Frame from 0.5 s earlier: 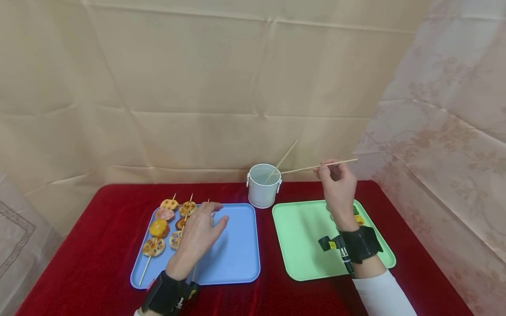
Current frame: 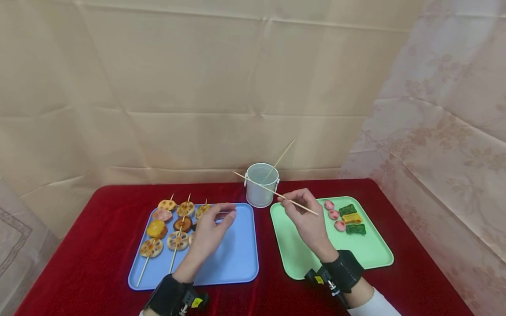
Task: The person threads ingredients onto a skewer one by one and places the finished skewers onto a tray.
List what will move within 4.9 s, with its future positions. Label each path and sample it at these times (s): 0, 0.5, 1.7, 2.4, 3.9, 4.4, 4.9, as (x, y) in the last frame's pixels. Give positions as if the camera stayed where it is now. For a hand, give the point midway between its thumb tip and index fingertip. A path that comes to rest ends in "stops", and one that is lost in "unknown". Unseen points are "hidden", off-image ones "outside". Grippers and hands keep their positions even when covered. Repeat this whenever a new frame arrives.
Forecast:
bamboo skewer: (275, 193) (249, 210) (229, 196) (231, 203) (232, 209) (233, 212) (242, 217)
pink meatball: (340, 226) (340, 226) (340, 226) hidden (321, 208) (293, 191) (286, 194)
left hand: (236, 209) (244, 211) (240, 209) (229, 217) (227, 220) (228, 221) (234, 227)
right hand: (285, 199) (261, 218) (259, 232) (329, 214) (318, 205) (295, 188) (288, 191)

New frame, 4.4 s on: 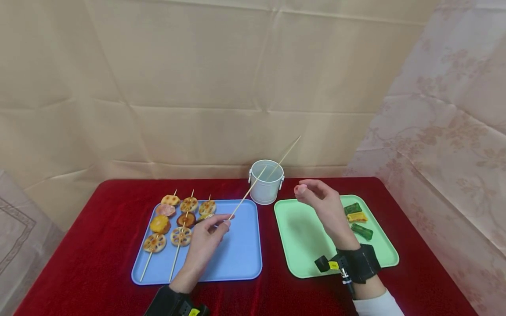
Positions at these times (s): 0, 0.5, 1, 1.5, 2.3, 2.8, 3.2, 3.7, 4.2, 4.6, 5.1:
bamboo skewer: (236, 209) (246, 215) (248, 219) (250, 221) (258, 222) (259, 223) (259, 225) (256, 224) stops
pink meatball: (300, 190) (292, 193) (292, 190) (294, 190) (294, 194) (293, 195) (291, 194) (283, 196) (265, 211) (257, 218) (253, 222)
left hand: (232, 219) (238, 225) (239, 229) (241, 231) (245, 232) (252, 233) (255, 234) (252, 234) stops
right hand: (300, 186) (293, 189) (295, 186) (296, 186) (295, 189) (291, 188) (291, 189) (283, 194) (265, 207) (258, 214) (253, 221)

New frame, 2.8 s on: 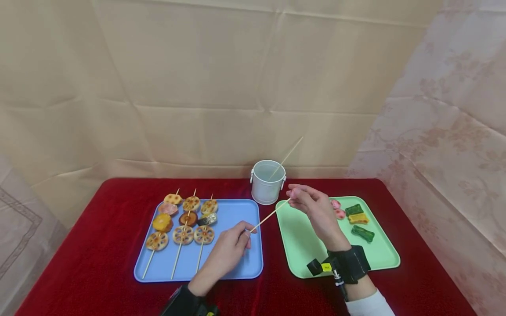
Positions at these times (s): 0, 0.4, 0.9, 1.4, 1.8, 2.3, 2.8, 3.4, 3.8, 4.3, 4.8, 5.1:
bamboo skewer: (260, 223) (261, 224) (258, 224) (257, 221) (256, 221) (255, 221) (254, 219) (250, 215) stops
pink meatball: (294, 195) (293, 193) (284, 195) (266, 210) (259, 217) (254, 221) (252, 221) (248, 217) stops
pink meatball: (341, 214) (341, 214) (341, 214) (341, 214) (341, 214) (341, 214) (341, 214) (341, 214) (341, 214) (337, 212) (334, 207) (327, 201)
left hand: (254, 232) (256, 234) (254, 233) (253, 232) (252, 232) (252, 231) (250, 230) (246, 227) stops
right hand: (293, 188) (292, 189) (285, 194) (267, 207) (259, 214) (254, 220) (267, 210) (334, 194) (336, 205) (336, 212) (333, 209) (327, 201)

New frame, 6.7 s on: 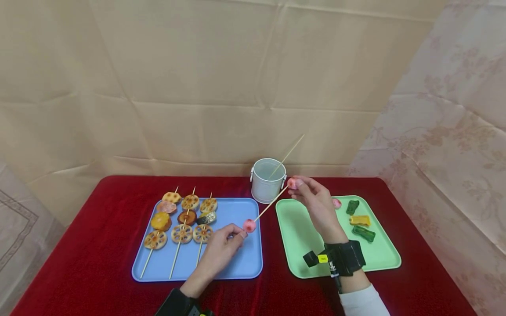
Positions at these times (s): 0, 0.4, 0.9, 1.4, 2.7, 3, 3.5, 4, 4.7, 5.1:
bamboo skewer: (254, 222) (254, 223) (254, 223) (251, 221) (250, 221) (247, 219) (245, 218) (240, 217) stops
pink meatball: (250, 226) (250, 227) (251, 227) (248, 225) (248, 223) (243, 223) (242, 223) (236, 222) stops
pink meatball: (293, 183) (293, 184) (285, 190) (269, 201) (257, 213) (253, 212) (251, 212) (245, 211) stops
left hand: (247, 235) (247, 236) (248, 236) (246, 234) (245, 233) (242, 232) (239, 232) (235, 233) stops
right hand: (295, 180) (294, 179) (285, 186) (269, 199) (279, 197) (313, 189) (329, 193) (337, 201) stops

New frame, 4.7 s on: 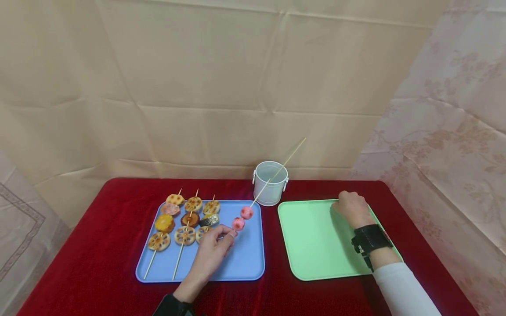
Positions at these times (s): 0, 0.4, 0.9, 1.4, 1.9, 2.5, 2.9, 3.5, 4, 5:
bamboo skewer: (242, 219) (242, 219) (243, 220) (244, 221) (245, 221) (250, 225) stops
pink meatball: (239, 224) (238, 224) (239, 225) (240, 225) (241, 226) (246, 231) stops
pink meatball: (247, 212) (247, 212) (247, 214) (249, 214) (250, 215) (255, 220) stops
pink meatball: (335, 204) (334, 202) (320, 195) (302, 194) (293, 192) (288, 190) (288, 187) (285, 189) (281, 194) (274, 200)
left hand: (237, 234) (237, 234) (237, 236) (238, 236) (239, 236) (243, 240) stops
right hand: (340, 206) (342, 203) (318, 194) (300, 191) (294, 188) (290, 185) (289, 183) (286, 186) (281, 190) (274, 197)

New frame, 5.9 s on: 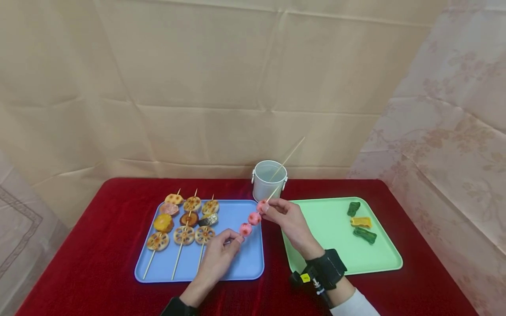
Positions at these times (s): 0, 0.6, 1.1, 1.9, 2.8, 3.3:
bamboo skewer: (249, 225) (251, 227) (242, 233) (224, 241) (222, 243) (221, 244)
pink meatball: (245, 229) (248, 233) (242, 232) (224, 237) (225, 240) hidden
pink meatball: (254, 219) (255, 221) (247, 220) (226, 227) (226, 228) hidden
pink meatball: (263, 207) (262, 209) (253, 208) (228, 215) stops
left hand: (243, 240) (246, 243) (241, 244) (225, 251) (228, 232) unknown
right hand: (264, 204) (262, 206) (267, 204) (274, 197) (278, 197) unknown

